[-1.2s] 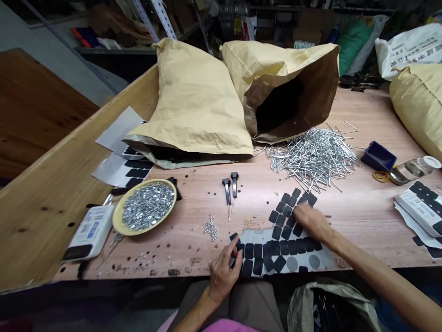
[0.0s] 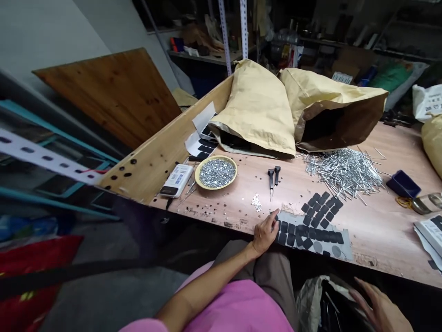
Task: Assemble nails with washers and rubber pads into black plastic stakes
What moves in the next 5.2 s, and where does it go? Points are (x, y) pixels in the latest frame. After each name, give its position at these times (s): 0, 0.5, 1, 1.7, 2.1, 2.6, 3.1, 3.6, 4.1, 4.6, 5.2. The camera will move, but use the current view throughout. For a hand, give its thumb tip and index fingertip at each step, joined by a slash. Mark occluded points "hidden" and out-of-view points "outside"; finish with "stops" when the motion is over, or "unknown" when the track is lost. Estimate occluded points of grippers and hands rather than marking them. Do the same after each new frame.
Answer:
black plastic stake with nail: (271, 178) (272, 178) (239, 211) (234, 232) (247, 212) (266, 211) (273, 215) (278, 218) (278, 218) (280, 222) (312, 214)
left hand: (276, 222)/(279, 210) (251, 205)/(255, 197) (267, 206)/(275, 203) (247, 198)/(251, 199) (257, 197)/(258, 198) (272, 202)/(275, 203) (279, 211)/(282, 214) (285, 217)/(285, 221) (283, 215)/(286, 218) (287, 209)/(285, 207) (308, 209)/(304, 204)
right hand: (353, 289)/(352, 282) (274, 195)/(273, 198) (275, 202)/(278, 212) (258, 194)/(257, 196) (261, 190)/(262, 191) (275, 201)/(276, 198) (281, 207)/(278, 210) (286, 214)/(284, 219) (288, 211)/(284, 215) (290, 210)/(287, 218) (316, 210)/(311, 213)

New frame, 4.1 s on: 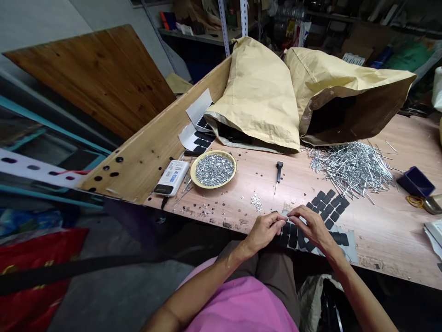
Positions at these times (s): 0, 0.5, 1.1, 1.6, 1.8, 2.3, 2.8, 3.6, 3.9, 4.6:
black plastic stake with nail: (280, 222) (282, 226) (317, 217) (349, 234) (357, 222) (358, 223) (359, 225) hidden hidden hidden
black plastic stake with nail: (278, 172) (278, 172) (278, 172) (278, 172) (278, 172) (278, 172) (278, 172) (278, 172) (278, 172) (234, 232)
left hand: (285, 220)/(289, 222) (290, 215)/(288, 211) (313, 213)/(309, 207) (260, 223)/(257, 211) (261, 223)/(258, 212) (263, 221)/(258, 209) (262, 223)/(261, 211) (262, 220)/(263, 209) (261, 218)/(266, 208) (264, 222)/(270, 222)
right hand: (292, 216)/(287, 219) (294, 215)/(290, 222) (321, 214)/(316, 216) (330, 217)/(321, 217) (336, 210)/(325, 210) (342, 205)/(338, 208) (333, 208)/(329, 213) (346, 261)/(343, 264) (280, 189)/(282, 196) (269, 215)/(273, 225)

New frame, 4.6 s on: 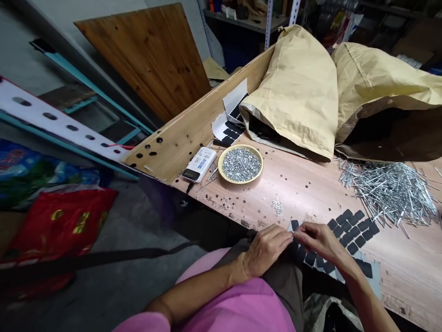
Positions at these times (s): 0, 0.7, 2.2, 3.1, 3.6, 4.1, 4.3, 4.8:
black plastic stake with nail: (253, 236) (261, 217) (285, 221) (295, 234) (299, 241) (302, 244) (299, 240) (365, 237)
left hand: (289, 237)/(295, 238) (270, 210)/(271, 207) (300, 220)/(299, 215) (299, 233)/(308, 229) (313, 243)/(310, 251) (310, 244)/(313, 249) (318, 233)/(317, 238) (331, 241)/(327, 227)
right hand: (295, 230)/(297, 241) (280, 201)/(277, 202) (301, 214)/(297, 217) (312, 230)/(305, 229) (316, 244)/(305, 239) (317, 230)/(313, 248) (322, 232)/(314, 235) (366, 233)/(358, 231)

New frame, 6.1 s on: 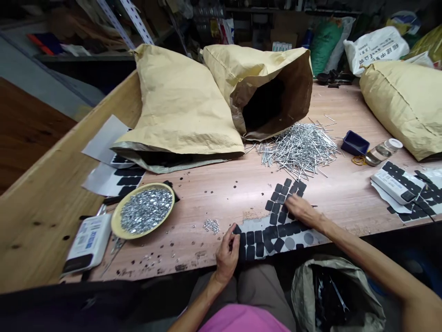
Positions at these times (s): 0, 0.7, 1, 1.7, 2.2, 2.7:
large tan paper sack: (181, 109) (181, 109) (181, 109) (181, 109) (148, 101) (169, 96)
left hand: (237, 236)/(236, 225) (236, 233)/(232, 217) (242, 192)/(240, 180) (240, 190)/(241, 178) unknown
right hand: (289, 199)/(288, 206) (345, 261)/(338, 250) (284, 166)/(281, 169) (209, 150)/(202, 141) (129, 29)/(147, 36) (157, 104)/(153, 105)

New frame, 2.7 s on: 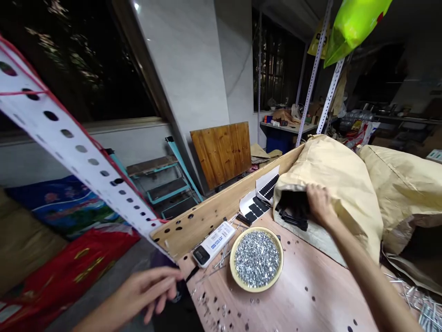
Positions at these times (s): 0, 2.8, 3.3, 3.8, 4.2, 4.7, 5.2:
large tan paper sack: (334, 192) (328, 210) (320, 208) (319, 211) (311, 208) (313, 204) (324, 203)
right hand: (316, 189)/(310, 185) (369, 181)/(367, 185) (359, 185)/(358, 187) (359, 184)/(364, 186) (335, 163)/(341, 161) (345, 162)/(343, 169) (331, 210)/(326, 213)

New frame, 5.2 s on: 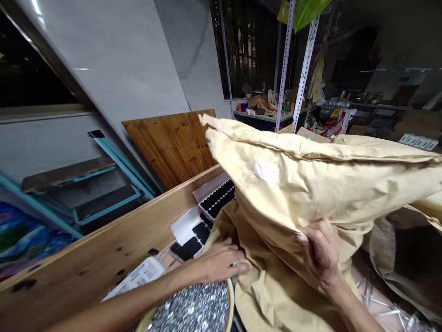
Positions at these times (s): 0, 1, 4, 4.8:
large tan paper sack: (297, 212) (300, 258) (384, 165) (349, 147)
left hand: (249, 266)/(241, 270) (224, 157)/(228, 162) (277, 148)/(276, 157) (262, 169)/(261, 180)
right hand: (304, 231)/(298, 235) (354, 235)/(347, 216) outside unknown

